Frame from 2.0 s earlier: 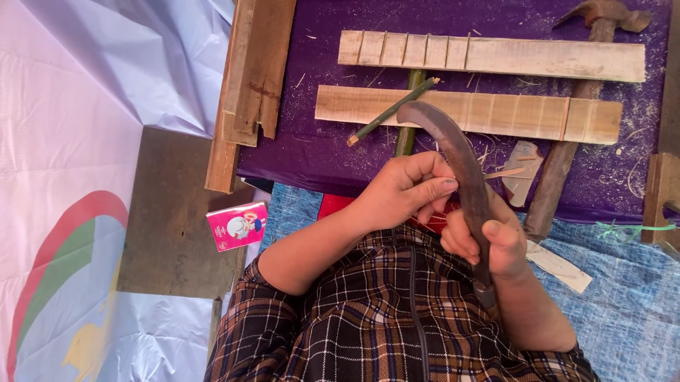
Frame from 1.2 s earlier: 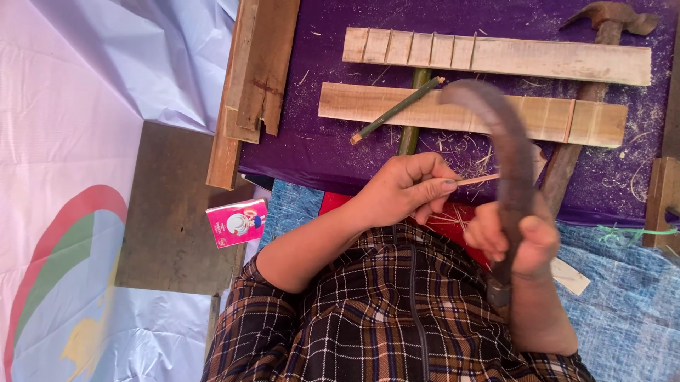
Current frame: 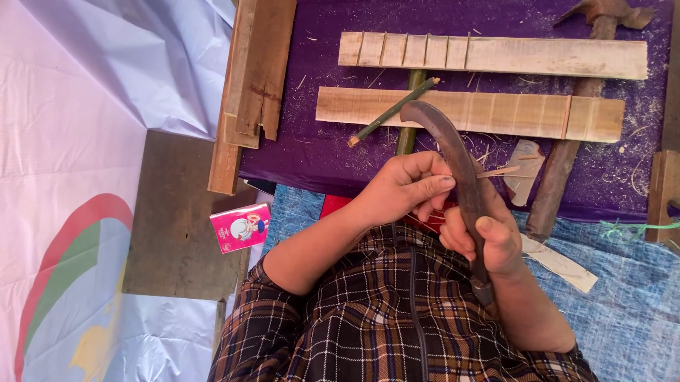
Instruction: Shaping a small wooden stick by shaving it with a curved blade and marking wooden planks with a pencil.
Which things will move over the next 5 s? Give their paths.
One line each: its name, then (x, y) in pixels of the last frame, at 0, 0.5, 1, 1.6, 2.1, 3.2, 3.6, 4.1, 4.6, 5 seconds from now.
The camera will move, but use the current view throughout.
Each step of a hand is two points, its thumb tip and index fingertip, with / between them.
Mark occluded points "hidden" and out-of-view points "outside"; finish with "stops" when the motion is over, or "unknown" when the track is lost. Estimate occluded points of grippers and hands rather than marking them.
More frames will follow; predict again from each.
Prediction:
curved sickle blade: (466, 178) (469, 201) (456, 185) (459, 176) (497, 174) (465, 175) (462, 177) (454, 175) (501, 175) (467, 177)
small thin bamboo stick: (487, 174) (491, 178) (463, 110) (474, 168) (453, 160) (450, 170) (449, 166) (436, 167) (449, 161) (453, 166)
left hand: (451, 181)/(454, 188) (481, 197)/(487, 167) (464, 126)/(465, 138) (435, 153)/(433, 162) (427, 151)/(425, 158) (430, 170)/(427, 171) (430, 165)/(425, 170) (425, 160)/(421, 170) (422, 155)/(419, 163) (433, 165)/(434, 160)
right hand: (483, 221)/(456, 167) (472, 213)/(457, 234) (463, 207)/(449, 184) (453, 229)/(498, 159) (477, 219)/(517, 153) (453, 230)/(487, 162) (455, 232)/(499, 154) (447, 224)/(481, 161) (486, 230)/(508, 152) (460, 231)/(487, 153)

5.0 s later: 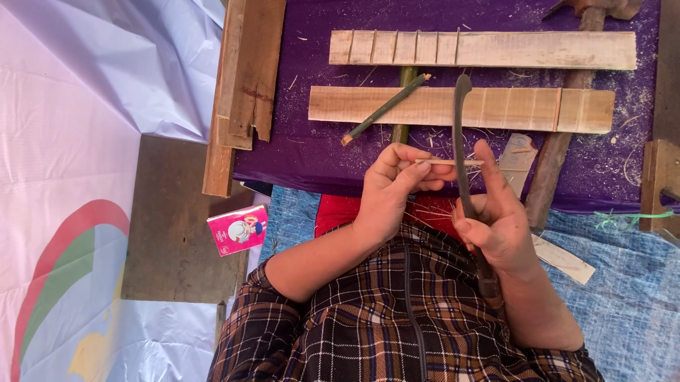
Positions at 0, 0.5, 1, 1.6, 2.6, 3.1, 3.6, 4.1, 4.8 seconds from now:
curved sickle blade: (461, 173) (435, 176) (432, 177) (490, 167) (518, 168) (638, 238) (581, 217) (572, 209) (572, 209)
small thin bamboo stick: (446, 162) (447, 165) (448, 165) (447, 174) (445, 173) (448, 182) (476, 193) (521, 192) (615, 108)
left hand: (427, 162)/(428, 157) (425, 170)/(422, 171) (436, 171)/(434, 172) (425, 176)/(424, 175) (417, 175)/(411, 179) (419, 165)/(424, 162) (451, 173)/(454, 166) (489, 175)/(499, 169) (473, 162)/(478, 136)
right hand: (455, 227)/(480, 149) (434, 224)/(479, 152) (435, 227)/(490, 149) (475, 209)/(493, 152) (505, 203)/(514, 146) (609, 257)/(602, 245) (546, 226)/(601, 221) (560, 228)/(626, 216) (598, 133)/(602, 130)

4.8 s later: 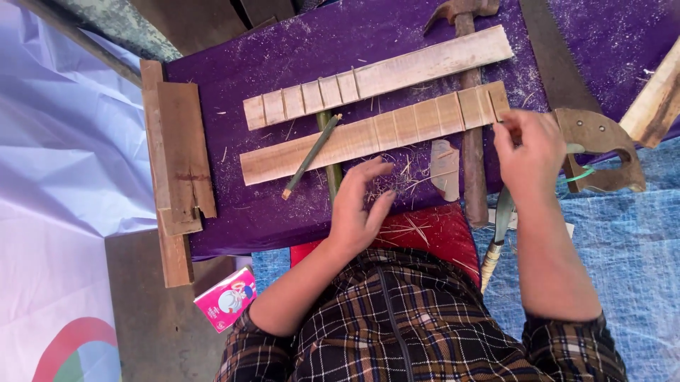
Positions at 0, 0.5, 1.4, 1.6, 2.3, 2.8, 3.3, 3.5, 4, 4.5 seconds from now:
small thin bamboo stick: (492, 107) (481, 100) (480, 101) stops
left hand: (391, 191)/(387, 166) (344, 200)/(346, 191) (312, 204)/(316, 201) (312, 204)/(317, 201) (313, 204)/(319, 202) (317, 205)/(322, 202) stops
right hand: (497, 125)/(500, 122) (489, 114)/(488, 110) (489, 113)/(479, 79) (488, 116)/(474, 84) (480, 119)/(468, 75) (470, 127)/(458, 94) (467, 126)/(455, 91) (464, 126)/(454, 90) (465, 137)/(457, 86) (467, 134)/(463, 85)

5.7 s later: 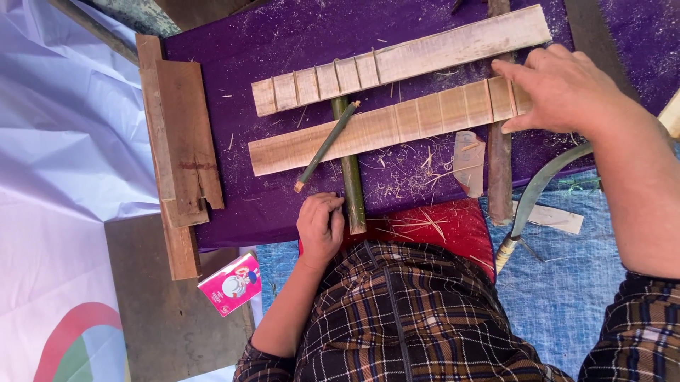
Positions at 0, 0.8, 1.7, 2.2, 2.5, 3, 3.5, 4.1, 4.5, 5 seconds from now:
curved sickle blade: (531, 193) (531, 193) (531, 193) (531, 193) (531, 193) (531, 193) (541, 197) (413, 222) (382, 212) (375, 209)
small thin bamboo stick: (490, 100) (489, 100) (490, 100) (483, 101) (451, 202) (471, 182) (461, 174) hidden hidden hidden
left hand: (334, 206)/(341, 202) (334, 205)/(341, 202) (334, 207)/(338, 204) (356, 206)/(364, 201) (451, 192)/(460, 180) (467, 189)/(479, 186) (441, 183)/(458, 179) (392, 181)/(391, 180) (366, 184)/(356, 191) (376, 199)/(375, 193)
right hand: (502, 133)/(496, 61) (488, 129)/(487, 74) (494, 135)/(489, 67) (479, 139)/(474, 77) (440, 230)/(460, 174) (530, 209)/(563, 205) (511, 213)/(530, 197) (436, 283)/(423, 202) (408, 266)/(402, 207) (398, 256)/(396, 198)

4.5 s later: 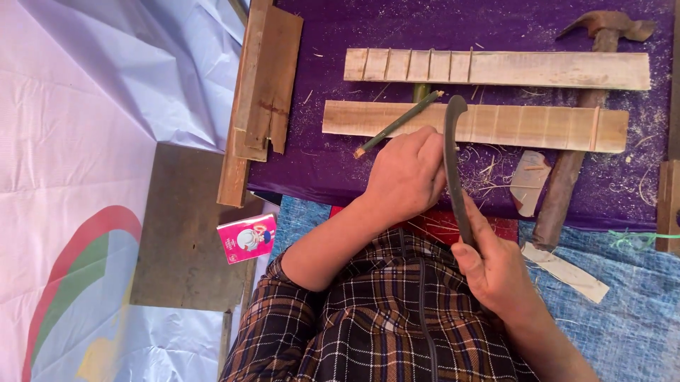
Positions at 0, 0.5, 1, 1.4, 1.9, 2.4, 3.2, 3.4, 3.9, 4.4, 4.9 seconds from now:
curved sickle blade: (455, 186) (451, 181) (453, 178) (445, 181) (487, 191) (459, 186) (475, 187) (462, 188) (449, 186) (474, 186) (478, 178)
small thin bamboo stick: hidden hidden hidden hidden (448, 164) (451, 169) (456, 178) (451, 182) (450, 179) (449, 176) (461, 185)
left hand: (451, 155)/(435, 161) (447, 177)/(445, 173) (445, 184)/(445, 175) (436, 163)/(436, 159) (444, 167)/(455, 167) (453, 180)/(460, 175) (444, 176)/(456, 183) (451, 182)/(454, 190) (446, 192)/(442, 198) (439, 180)/(454, 184) (435, 193)/(454, 192)
right hand: (458, 247)/(464, 196) (450, 236)/(462, 185) (447, 236)/(451, 192) (450, 234)/(449, 194) (484, 250)/(498, 173) (455, 245)/(474, 181) (478, 247)/(491, 175) (465, 250)/(478, 184) (449, 242)/(460, 186) (481, 233)/(485, 167) (482, 227)/(491, 165)

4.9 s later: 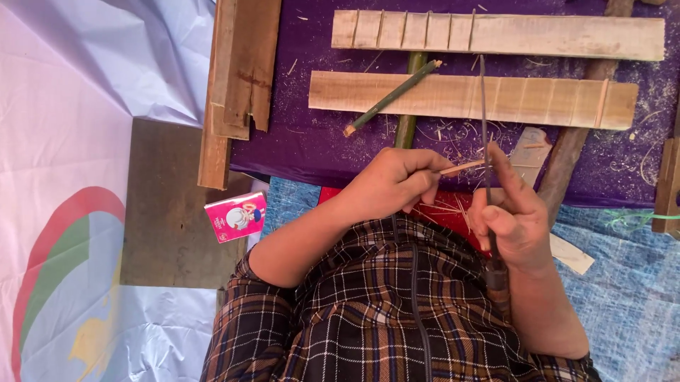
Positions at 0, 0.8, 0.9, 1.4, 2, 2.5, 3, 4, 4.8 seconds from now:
curved sickle blade: (487, 164) (467, 165) (441, 171) (421, 172) (430, 171) (435, 170) (606, 204) (558, 200) (553, 243)
small thin bamboo stick: (462, 167) (442, 172) (458, 166) (447, 171) (449, 170) (451, 169) (450, 162) (578, 108) (578, 111)
left hand: (434, 175)/(454, 174) (419, 182)/(445, 176) (423, 180)/(446, 184) (414, 186)/(431, 192) (417, 188)/(429, 191) (417, 188)/(432, 177) (431, 176)/(440, 174) (583, 79)/(572, 87) (585, 89)/(587, 89)
right hand: (483, 212)/(495, 144) (459, 220)/(489, 151) (442, 229)/(485, 151) (433, 232)/(465, 162) (436, 225)/(464, 156) (441, 228)/(470, 155) (581, 230)/(600, 183) (527, 225)/(578, 211) (568, 129)/(580, 123)

